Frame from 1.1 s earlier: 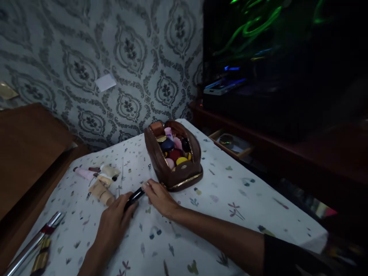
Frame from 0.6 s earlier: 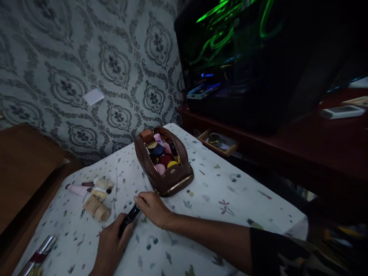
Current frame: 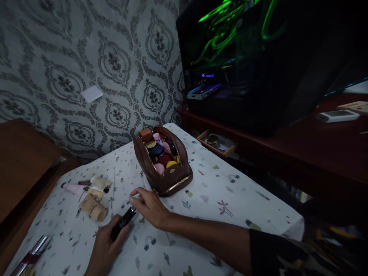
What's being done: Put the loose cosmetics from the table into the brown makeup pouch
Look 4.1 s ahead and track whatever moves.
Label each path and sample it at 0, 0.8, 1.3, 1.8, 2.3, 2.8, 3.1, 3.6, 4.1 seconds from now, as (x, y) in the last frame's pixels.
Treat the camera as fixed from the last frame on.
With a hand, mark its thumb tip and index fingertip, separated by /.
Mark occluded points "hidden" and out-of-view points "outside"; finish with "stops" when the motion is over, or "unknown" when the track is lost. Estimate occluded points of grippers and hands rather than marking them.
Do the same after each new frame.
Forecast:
black cosmetic tube with silver end: (124, 221) (120, 220) (121, 219) (115, 183) (136, 159) (137, 151) (144, 144) (156, 137) (154, 142)
left hand: (129, 224)/(125, 229) (125, 223)/(122, 226) (124, 224)/(117, 220) (110, 180)/(114, 163) (139, 158)/(135, 140) (142, 157)/(124, 138) (139, 156)/(147, 152) (135, 161)/(145, 155) (135, 161)/(144, 155)
right hand: (130, 199)/(128, 199) (129, 204)/(132, 204) (128, 205)/(134, 206) (125, 203)/(123, 193) (135, 178)/(133, 169) (141, 168)/(141, 161) (147, 153)/(151, 150) (163, 136)/(162, 135) (149, 127)/(150, 129)

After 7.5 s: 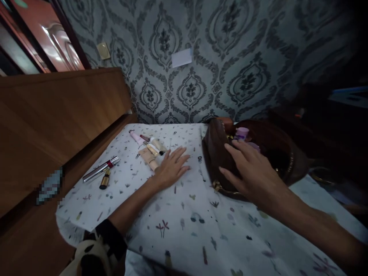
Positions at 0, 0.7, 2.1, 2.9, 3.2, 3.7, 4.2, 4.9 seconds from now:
silver bottle with red band: (101, 169) (101, 169) (101, 169) (101, 169) (105, 166) (135, 171) (135, 180) (152, 193)
wide beige foundation tube: (148, 158) (152, 160) (164, 167) (164, 161) stops
left hand: (188, 166)/(190, 158) (147, 153)/(146, 153) (165, 162)/(163, 157) (137, 161)/(136, 155) (111, 166)/(110, 163) (140, 175)/(141, 166) (136, 189)/(135, 175) (151, 199)/(152, 191)
right hand: (220, 165)/(221, 147) (179, 182)/(174, 178) (179, 183)/(174, 181) stops

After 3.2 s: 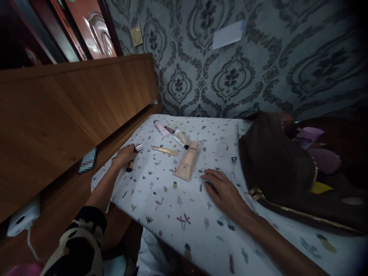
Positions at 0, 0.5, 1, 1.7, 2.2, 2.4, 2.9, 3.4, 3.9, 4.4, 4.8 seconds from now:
silver bottle with red band: (129, 152) (156, 161) (156, 169) (172, 184) (194, 192) (177, 173) (185, 180) (181, 183) (186, 181) (184, 177) (185, 146)
left hand: (136, 152)/(135, 150) (163, 165)/(165, 156) (159, 177)/(159, 165) (174, 191)/(175, 183) (196, 200)/(200, 188) (186, 181)/(182, 174) (198, 191)/(190, 181) (191, 190)/(189, 186) (197, 188)/(200, 184) (196, 181)/(193, 178) (213, 157)/(225, 154)
right hand: (205, 182)/(200, 178) (206, 182)/(200, 178) (205, 182)/(199, 178) (206, 183)/(197, 177) (219, 177)/(206, 171) (218, 176)/(207, 171) (216, 174)/(208, 171) (205, 182)/(204, 187) (215, 178)/(212, 182) (220, 174)/(214, 184) (231, 167)/(224, 165)

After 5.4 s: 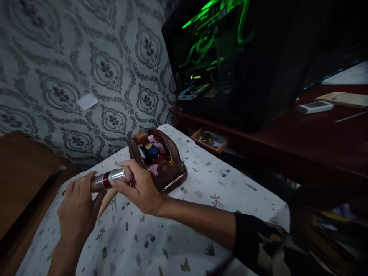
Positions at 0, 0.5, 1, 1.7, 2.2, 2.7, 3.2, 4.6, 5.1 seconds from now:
silver bottle with red band: (101, 182) (129, 153) (147, 134) (147, 144) (150, 141) (151, 143) (153, 154) (151, 153) (154, 155)
left hand: (104, 184)/(97, 173) (129, 166)/(132, 168) (139, 157)/(144, 159) (133, 122)/(134, 128) (134, 120)/(137, 120) (131, 131)/(133, 128) (127, 153)/(130, 150) (133, 164)/(139, 157) (134, 166)/(139, 157)
right hand: (110, 181)/(115, 170) (127, 146)/(131, 147) (141, 124)/(146, 118) (139, 142)/(135, 134) (138, 137)/(137, 130) (145, 142)/(145, 135) (145, 150)/(145, 144) (154, 159)/(149, 147) unknown

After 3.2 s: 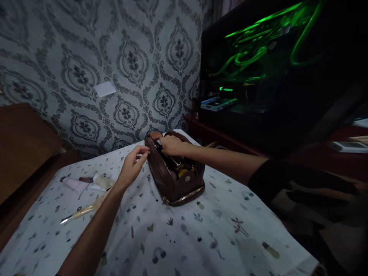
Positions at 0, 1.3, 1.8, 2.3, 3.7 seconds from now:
silver bottle with red band: (170, 158) (169, 157) (172, 160) (174, 162) (169, 167)
left hand: (148, 152)/(150, 150) (155, 167)/(160, 160) (154, 169)/(160, 159) (153, 171)/(159, 160) (155, 172)/(160, 158)
right hand: (163, 152)/(162, 146) (173, 164)/(166, 150) unknown

